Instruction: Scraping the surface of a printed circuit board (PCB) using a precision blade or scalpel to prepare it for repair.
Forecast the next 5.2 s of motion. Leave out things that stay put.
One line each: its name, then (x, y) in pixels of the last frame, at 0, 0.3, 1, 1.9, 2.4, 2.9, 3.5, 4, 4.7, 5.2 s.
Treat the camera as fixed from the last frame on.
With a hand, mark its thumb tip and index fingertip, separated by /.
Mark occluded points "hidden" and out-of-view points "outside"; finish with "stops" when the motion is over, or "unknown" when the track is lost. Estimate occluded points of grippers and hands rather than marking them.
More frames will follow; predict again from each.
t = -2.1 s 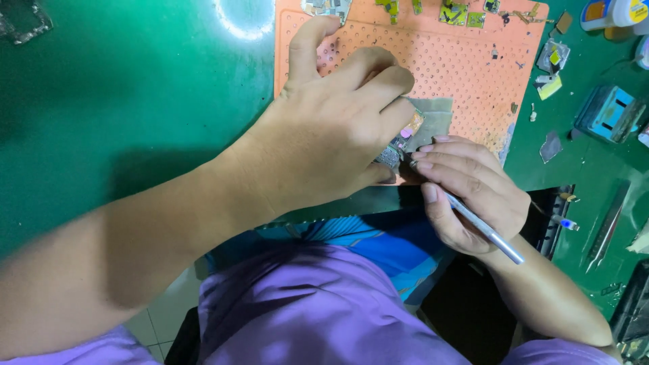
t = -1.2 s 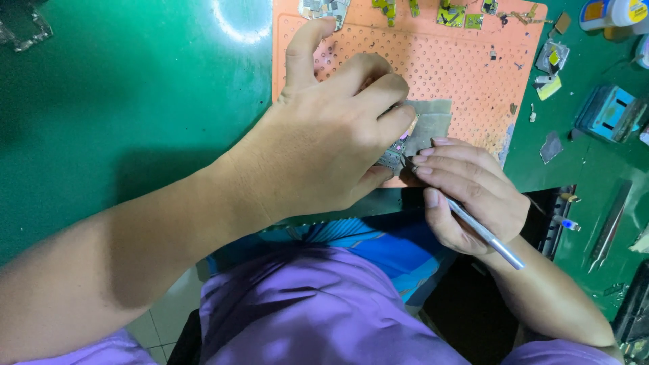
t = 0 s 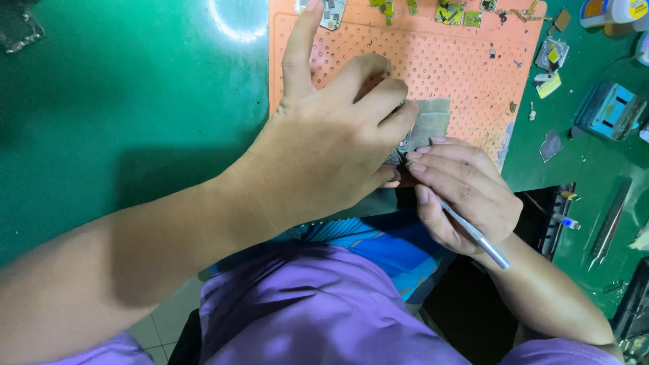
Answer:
silver-handled precision scalpel: (454, 214) (453, 216) (452, 216) (448, 217) (435, 222) (444, 219) (440, 217) (440, 218) (474, 213) (457, 217)
left hand: (397, 148)/(389, 111) (392, 155)/(390, 111) (384, 164)/(389, 114) (395, 148)/(389, 115) (383, 137)/(397, 114) (394, 166)/(404, 104) (388, 154)/(402, 105) (379, 141)/(399, 107) (390, 173)/(424, 101) (398, 165)/(426, 119)
right hand: (421, 189)/(414, 171) (420, 190)/(412, 171) (419, 190)/(412, 170) (419, 190)/(410, 168) (410, 187)/(407, 171) (413, 195)/(414, 172) (411, 191)/(411, 171) (411, 185)/(409, 171) (443, 186)/(441, 167) (423, 198)/(419, 174)

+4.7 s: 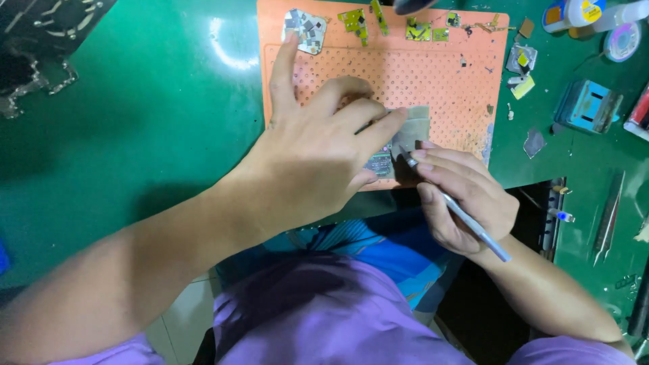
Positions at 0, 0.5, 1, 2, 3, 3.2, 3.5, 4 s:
silver-handled precision scalpel: (454, 208) (440, 213) (417, 218) (405, 222) (401, 223) (401, 223) (405, 223) (413, 220)
left hand: (377, 178)/(398, 110) (382, 168)/(401, 126) (358, 149)/(388, 130) (363, 145)/(379, 136) (361, 153)/(387, 134) (359, 149)/(390, 129) (368, 155)/(381, 135) (364, 149)/(385, 135)
right hand: (425, 186)/(422, 168) (408, 197)/(402, 176) (388, 201)/(383, 178) (383, 196)/(381, 177) (385, 196)/(379, 180) (385, 197)/(380, 182) (385, 198)/(382, 181) (388, 196)/(386, 177)

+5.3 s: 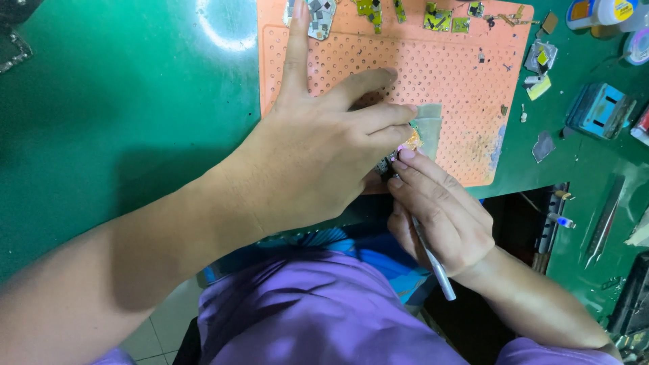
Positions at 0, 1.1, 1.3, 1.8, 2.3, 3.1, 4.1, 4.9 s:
silver-handled precision scalpel: (419, 231) (418, 232) (419, 232) (421, 231) (424, 230) (424, 230) (419, 231) (458, 227)
left hand: (371, 145)/(402, 133) (374, 149)/(391, 139) (373, 151)/(391, 138) (375, 158)/(397, 136) (380, 166)/(401, 133) (374, 146)/(389, 138) (372, 160)/(389, 140) (386, 175)/(385, 140)
right hand: (396, 202)/(393, 183) (396, 201)/(395, 185) (397, 203)/(396, 186) (397, 206)/(398, 189) (399, 207)/(400, 191) (398, 209)/(397, 187) (396, 208)/(398, 190) (431, 205)/(431, 174)

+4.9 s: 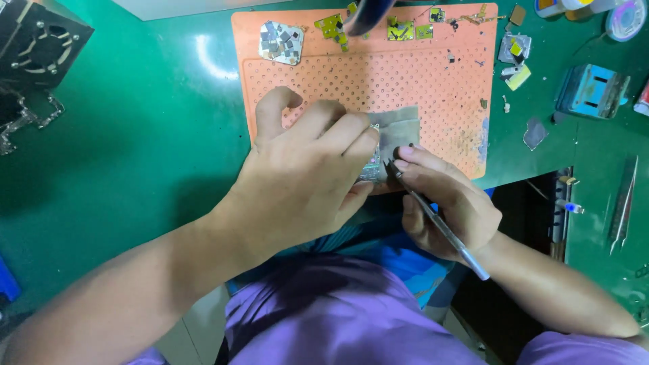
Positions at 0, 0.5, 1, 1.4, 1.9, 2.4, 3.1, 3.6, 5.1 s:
silver-handled precision scalpel: (437, 221) (426, 222) (425, 224) (427, 221) (422, 222) (421, 222) (420, 221) (420, 218) (419, 229)
left hand: (365, 178)/(354, 146) (373, 188)/(353, 140) (376, 186)/(351, 151) (372, 177)/(349, 152) (368, 170)/(354, 147) (364, 164)/(354, 148) (362, 166)/(353, 151) (356, 162)/(352, 153) (372, 186)/(357, 144)
right hand: (409, 202)/(407, 173) (398, 201)/(395, 181) (398, 202)/(391, 180) (399, 200)/(394, 180) (394, 200)/(389, 177) (393, 200)/(388, 176) (391, 197)/(388, 174) (392, 193)/(385, 173) (392, 195)/(387, 181)

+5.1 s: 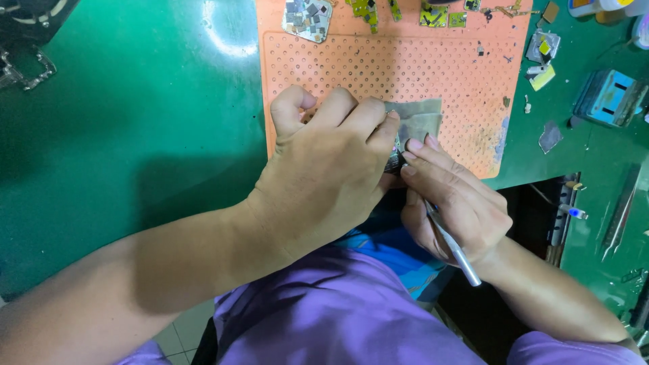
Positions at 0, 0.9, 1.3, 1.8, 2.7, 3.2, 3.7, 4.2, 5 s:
left hand: (387, 178)/(377, 132) (389, 175)/(376, 136) (384, 170)/(375, 136) (389, 169)/(376, 132) (387, 177)/(385, 121) (388, 175)/(376, 137) (386, 169)/(374, 141) (384, 175)/(378, 134) (385, 177)/(378, 130)

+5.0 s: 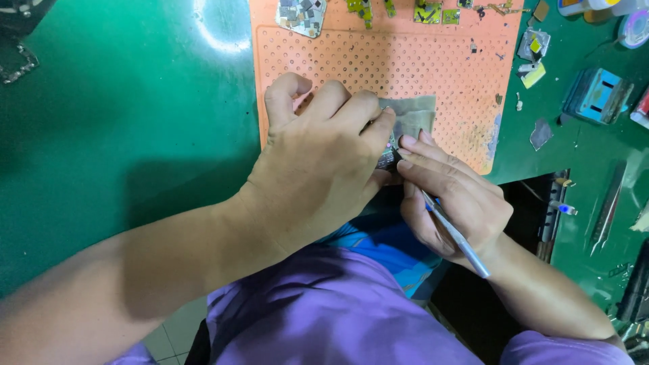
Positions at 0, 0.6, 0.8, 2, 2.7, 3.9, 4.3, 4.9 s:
silver-handled precision scalpel: (439, 216) (440, 216) (438, 217) (476, 202) (453, 210) (447, 208) (449, 208) (451, 204)
left hand: (381, 174)/(375, 127) (384, 173)/(377, 124) (388, 174)/(377, 127) (382, 198)/(413, 87) (359, 163)/(404, 88) (390, 155)/(409, 99) (378, 161)/(399, 113) (383, 181)/(411, 101)
right hand: (412, 184)/(402, 168) (410, 185)/(402, 169) (409, 185)/(400, 169) (441, 178)/(432, 162) (419, 185)/(415, 166) (413, 187)/(406, 173) (409, 184)/(408, 171) (414, 184)/(411, 169)

